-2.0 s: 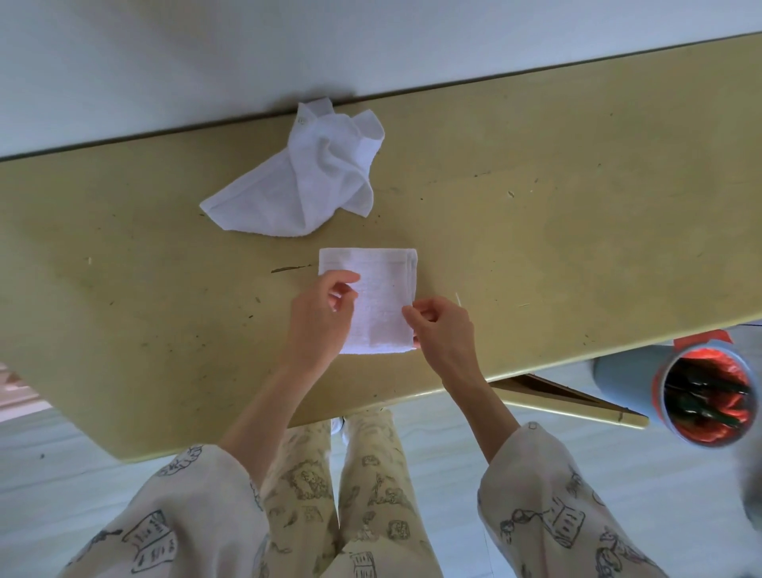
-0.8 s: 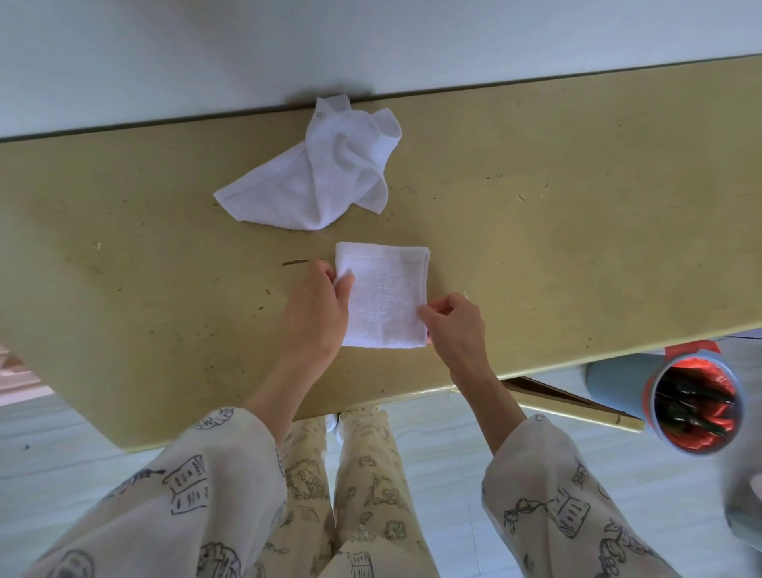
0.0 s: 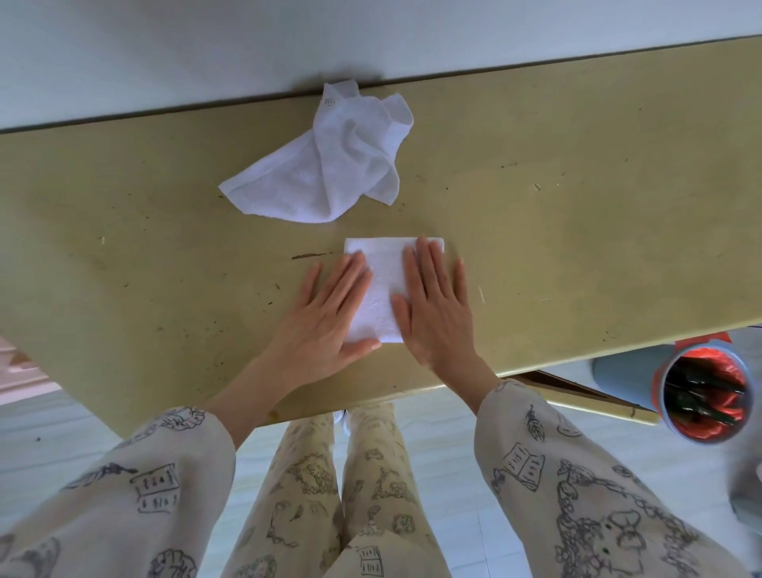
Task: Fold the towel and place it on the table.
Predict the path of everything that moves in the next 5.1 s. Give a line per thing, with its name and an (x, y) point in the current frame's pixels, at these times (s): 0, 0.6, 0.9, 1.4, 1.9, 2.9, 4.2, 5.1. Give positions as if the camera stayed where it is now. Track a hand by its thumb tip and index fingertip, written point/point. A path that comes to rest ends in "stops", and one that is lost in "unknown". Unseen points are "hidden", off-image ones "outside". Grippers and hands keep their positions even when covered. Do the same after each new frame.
small white towel: (391, 290) (388, 288) (390, 288) (389, 286) (395, 310) (260, 229) hidden hidden
left hand: (373, 336)/(360, 273) (344, 319)/(363, 283) (365, 317)/(365, 266) (373, 290)/(368, 247) (362, 281)/(346, 270) (269, 172)/(256, 179) unknown
right hand: (399, 290)/(415, 251) (396, 290)/(414, 248) (397, 289)/(413, 248) (397, 290)/(413, 249) (427, 299)/(439, 284) (308, 203)/(325, 188) unknown

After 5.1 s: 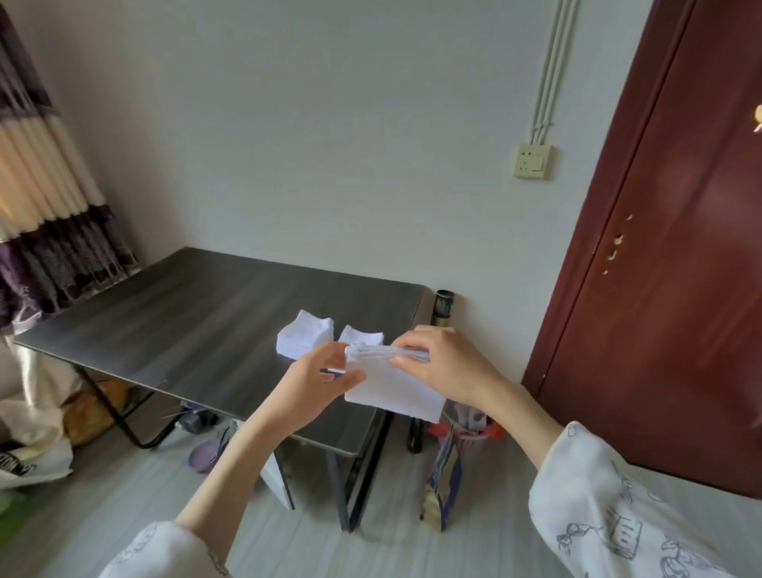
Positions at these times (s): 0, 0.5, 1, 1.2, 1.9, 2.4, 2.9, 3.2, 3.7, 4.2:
small white towel: (393, 383) (351, 298) (347, 299) (351, 315) (353, 332) (352, 320) hidden hidden hidden hidden
left hand: (361, 374)/(361, 361) (346, 282)/(346, 287) (343, 293)/(344, 297) (343, 316)/(347, 316) (342, 333)/(344, 332) (396, 316)/(403, 314) outside unknown
right hand: (392, 354)/(388, 352) (378, 297)/(378, 300) (375, 311)/(372, 318) (377, 325)/(375, 330) (378, 341)/(380, 342) (436, 343)/(433, 339) outside unknown

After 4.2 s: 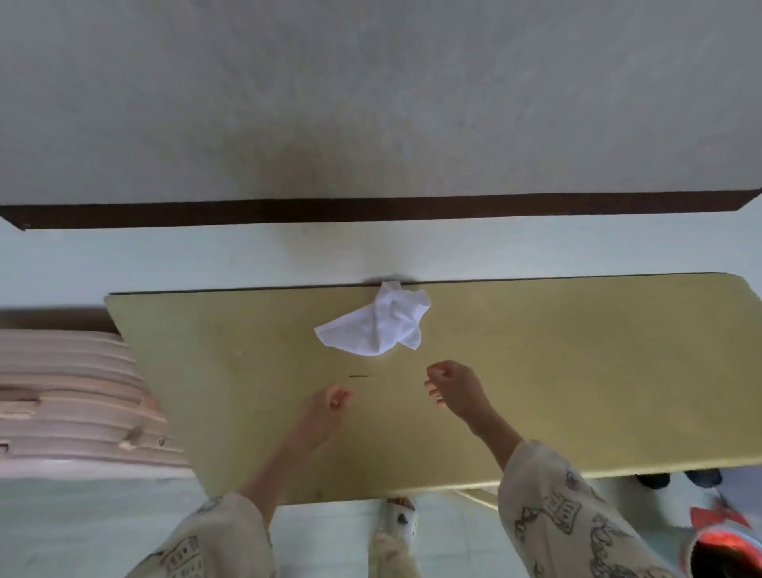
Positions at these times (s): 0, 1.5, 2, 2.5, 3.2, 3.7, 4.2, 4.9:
small white towel: (380, 323) (353, 315) (354, 279) (346, 238) (384, 383) (381, 388) stops
left hand: (345, 399)/(347, 394) (353, 229)/(375, 227) (310, 165)/(304, 201) (268, 168)/(268, 165) (318, 379)/(318, 382) (314, 369)/(312, 375) (312, 366)/(312, 372) (313, 362)/(309, 372)
right hand: (433, 373)/(423, 375) (371, 297)/(367, 288) (369, 268)/(387, 283) (444, 212)/(444, 224) (444, 361)/(445, 365) (426, 342)/(427, 346) stops

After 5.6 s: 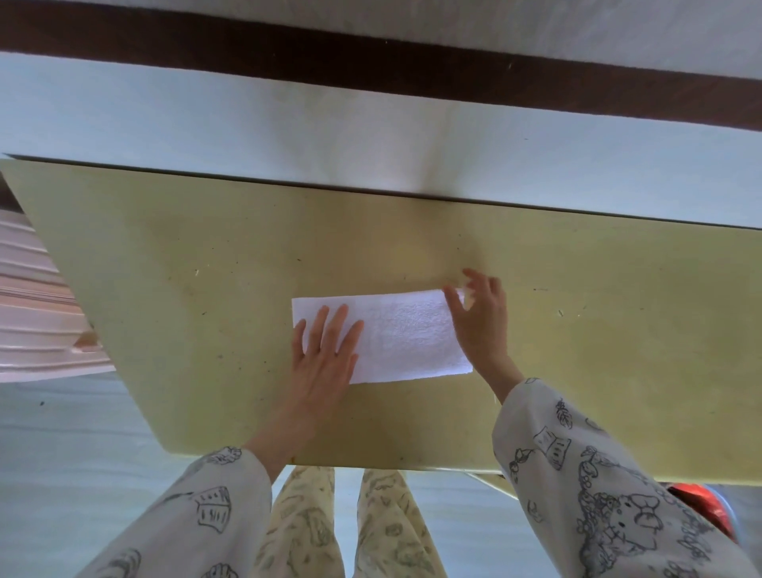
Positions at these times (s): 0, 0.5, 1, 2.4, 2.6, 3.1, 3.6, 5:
small white towel: (382, 337) (380, 337) (379, 338) (424, 341) (421, 337) (429, 346) (423, 344) (416, 344)
left hand: (347, 351)/(351, 322) (363, 356)/(363, 318) (286, 339)/(270, 337) (427, 336)/(430, 323) (443, 339)/(444, 321) (420, 345)/(435, 326) (400, 388)/(404, 359) (397, 340)/(398, 299)
right hand: (447, 283)/(460, 270) (399, 337)/(408, 300) (379, 341)/(384, 311) (467, 362)/(454, 357) (466, 361)/(454, 362) (458, 357)/(450, 355) (464, 350)/(465, 345) (428, 342)/(439, 306)

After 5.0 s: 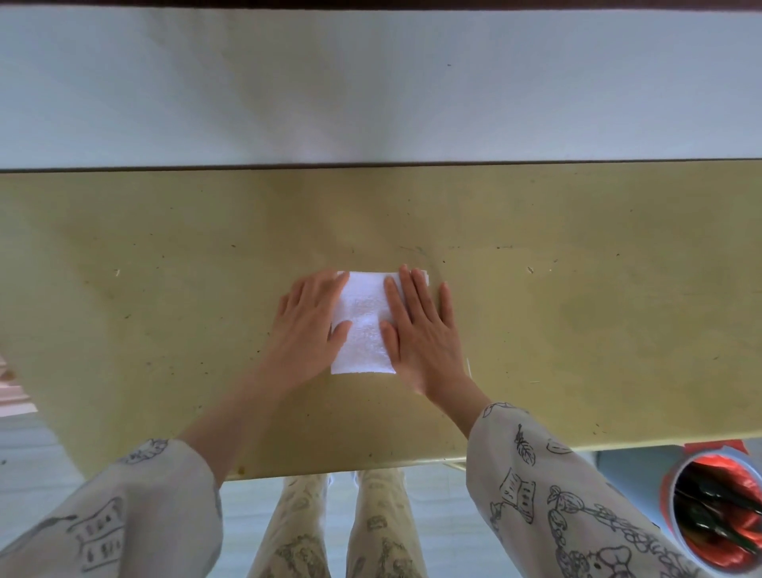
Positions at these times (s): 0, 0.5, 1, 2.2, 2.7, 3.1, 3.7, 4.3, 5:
small white towel: (373, 322) (371, 328) (372, 329) (388, 357) (273, 374) outside hidden hidden hidden
left hand: (349, 317)/(345, 272) (357, 296)/(346, 278) (346, 303)/(352, 285) (383, 314)/(368, 310) (252, 349)/(260, 344) outside unknown
right hand: (387, 318)/(395, 278) (386, 320)/(390, 281) (384, 321)/(388, 282) (415, 328)/(428, 301) (285, 349)/(301, 343) outside unknown

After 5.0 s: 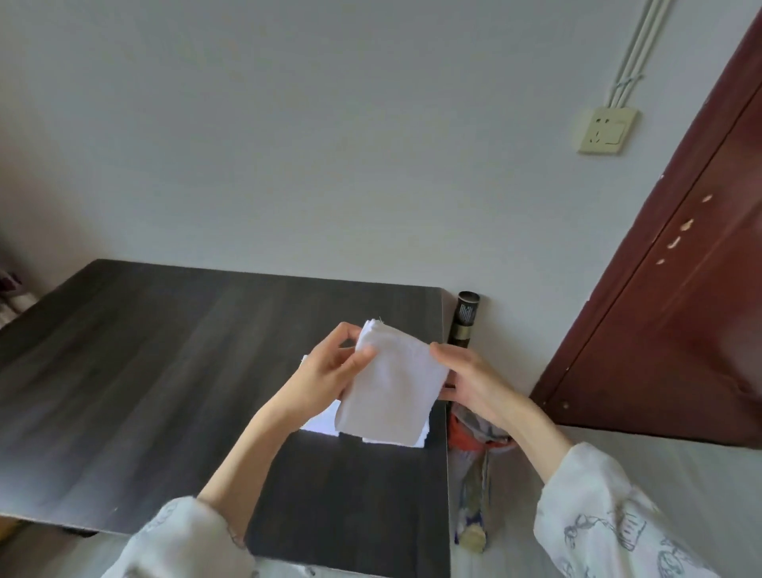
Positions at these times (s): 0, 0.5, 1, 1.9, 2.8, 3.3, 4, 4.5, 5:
small white towel: (391, 384) (406, 368) (398, 401) stops
left hand: (373, 343)/(371, 350) (380, 341)/(382, 345) (371, 377)/(373, 378) (392, 410)/(392, 381) (388, 380)/(374, 358) (375, 382)/(376, 389) (409, 369)/(388, 386) (363, 360)/(371, 357) (314, 386)/(320, 374)
right hand: (420, 347)/(407, 358) (435, 348)/(428, 357) (425, 377)/(422, 382) (404, 398)/(415, 382) (425, 385)/(437, 381) (427, 389)/(413, 399) (412, 416)/(404, 413) (377, 395)/(368, 411) (326, 394)/(340, 376)

